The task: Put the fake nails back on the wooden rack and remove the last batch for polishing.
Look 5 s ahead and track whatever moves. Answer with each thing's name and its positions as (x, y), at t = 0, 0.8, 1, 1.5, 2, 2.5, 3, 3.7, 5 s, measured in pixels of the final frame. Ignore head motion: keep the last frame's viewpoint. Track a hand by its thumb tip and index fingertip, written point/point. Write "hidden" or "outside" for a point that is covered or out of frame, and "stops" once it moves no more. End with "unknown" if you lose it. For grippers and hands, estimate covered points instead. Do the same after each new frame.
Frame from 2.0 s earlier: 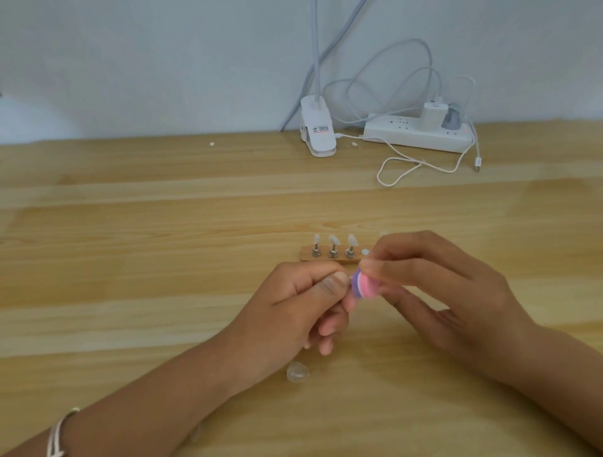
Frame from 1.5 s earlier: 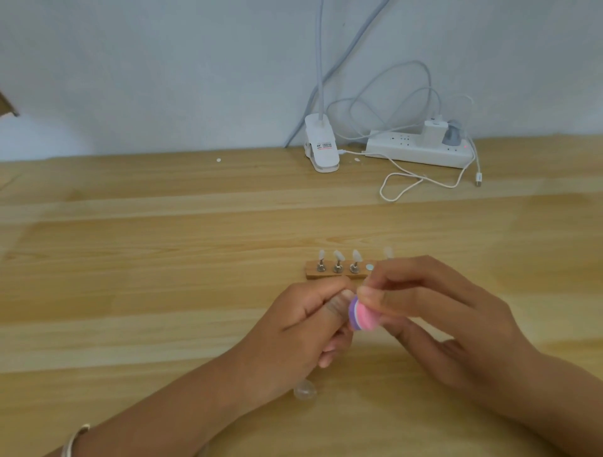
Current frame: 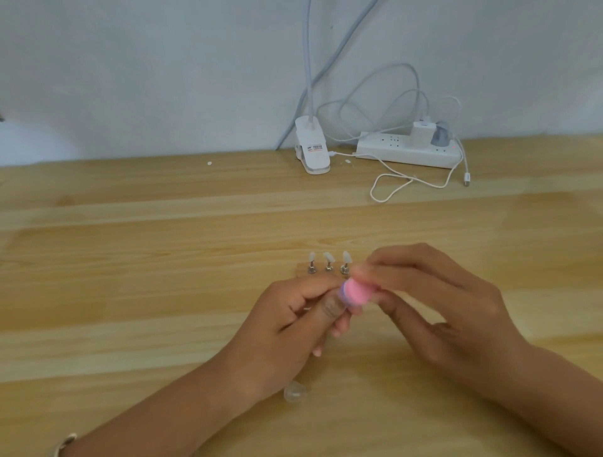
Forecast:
pink and purple nail buffer: (356, 292) (397, 277) (403, 293) (415, 245) (404, 255) (443, 243) (416, 255) (419, 257) (417, 281)
clear fake nail on metal holder: hidden (349, 284) (354, 291) (369, 245) (363, 258) stops
clear fake nail on metal holder: (377, 256) (377, 256) (377, 256) (377, 256) (377, 256) (399, 240) (378, 253) (379, 257) (371, 281)
left hand: (348, 293)/(367, 315) (345, 286)/(357, 315) (351, 290)/(360, 323) (332, 264)/(345, 301) (316, 290)/(312, 278) (324, 298)/(316, 279) (325, 297)/(317, 278) (325, 297)/(316, 275) (358, 307)/(374, 279)
right hand: (375, 281)/(359, 260) (395, 300)/(361, 277) (357, 312)/(351, 286) (371, 252)/(368, 236) (368, 266)/(363, 249) (400, 252)/(391, 232) (373, 263)/(370, 240) (377, 266)/(370, 246) (363, 299)/(355, 288)

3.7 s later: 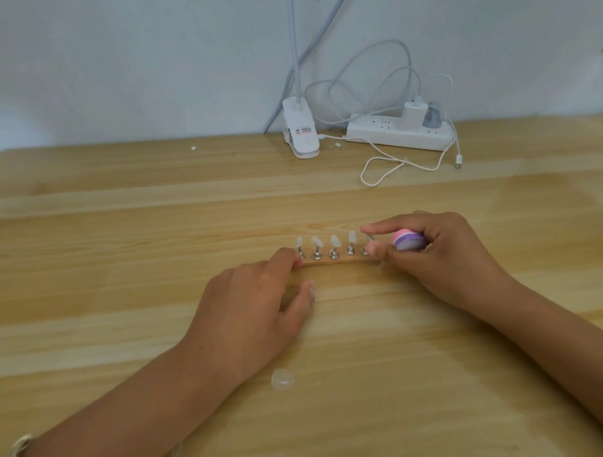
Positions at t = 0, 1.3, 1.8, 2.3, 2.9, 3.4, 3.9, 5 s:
pink and purple nail buffer: (410, 240) (407, 264) (402, 275) (385, 243) (351, 264) (343, 283) (351, 277) (353, 281)
clear fake nail on metal holder: (368, 240) (359, 265) (351, 274) (341, 269) (335, 269) hidden hidden hidden
left hand: (313, 283)/(304, 262) (345, 292)/(363, 263) (339, 282)/(359, 275) (336, 278)/(352, 286) (341, 283)/(353, 293) (346, 284)/(359, 288) (344, 286)/(350, 300) (345, 287)/(352, 304)
right hand: (367, 251)/(360, 230) (351, 284)/(343, 273) (345, 291)/(332, 270) (390, 252)/(364, 239) (360, 270)/(348, 249) (351, 279)/(339, 261) (358, 281)/(348, 264) (367, 279)/(355, 270)

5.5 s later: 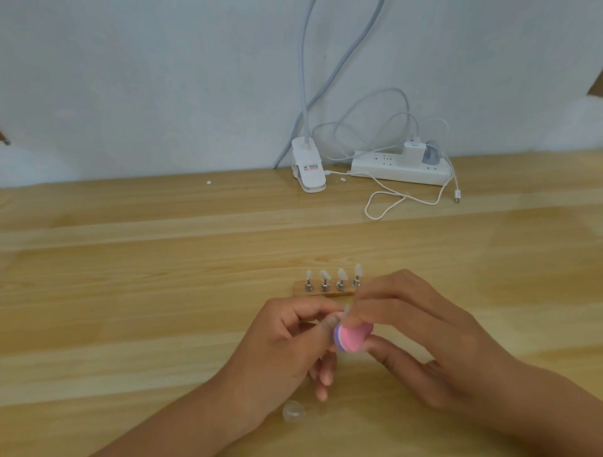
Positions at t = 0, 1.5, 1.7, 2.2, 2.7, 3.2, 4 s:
pink and purple nail buffer: (352, 335) (357, 327) (383, 276) (362, 306) (357, 320) (368, 303) (375, 304)
clear fake nail on metal holder: (346, 311) (346, 309) (349, 311) (347, 307) (350, 310) (353, 314) (354, 322)
left hand: (350, 320)/(363, 333) (348, 317)/(365, 325) (351, 315)/(359, 332) (351, 312)/(364, 334) (353, 316)/(368, 336) (355, 318)/(363, 346) (360, 328)/(366, 340)
right hand: (364, 326)/(345, 310) (366, 325)/(352, 308) (386, 284)/(377, 268) (373, 308)/(360, 293) (371, 317)/(357, 305) (378, 301)/(364, 289) (382, 304)/(368, 288)

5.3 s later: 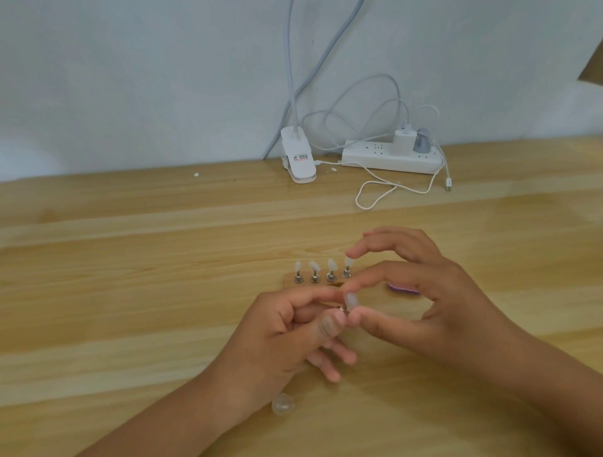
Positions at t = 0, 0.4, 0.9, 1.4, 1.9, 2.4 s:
clear fake nail on metal holder: (348, 267) (348, 267) (348, 267) (465, 190) hidden hidden
clear fake nail on metal holder: (351, 302) (365, 262) (360, 265) (477, 196) hidden hidden
wooden nail rack: (331, 280) (331, 280) (333, 278) (450, 198) outside outside
left hand: (347, 316)/(359, 299) (331, 308)/(336, 310) (298, 293)/(294, 273) (371, 228)/(377, 212) (518, 203)/(514, 200) (571, 192)/(564, 188)
right hand: (350, 316)/(340, 296) (367, 273)/(364, 256) (357, 289)/(358, 266) (474, 218)/(480, 208) outside outside

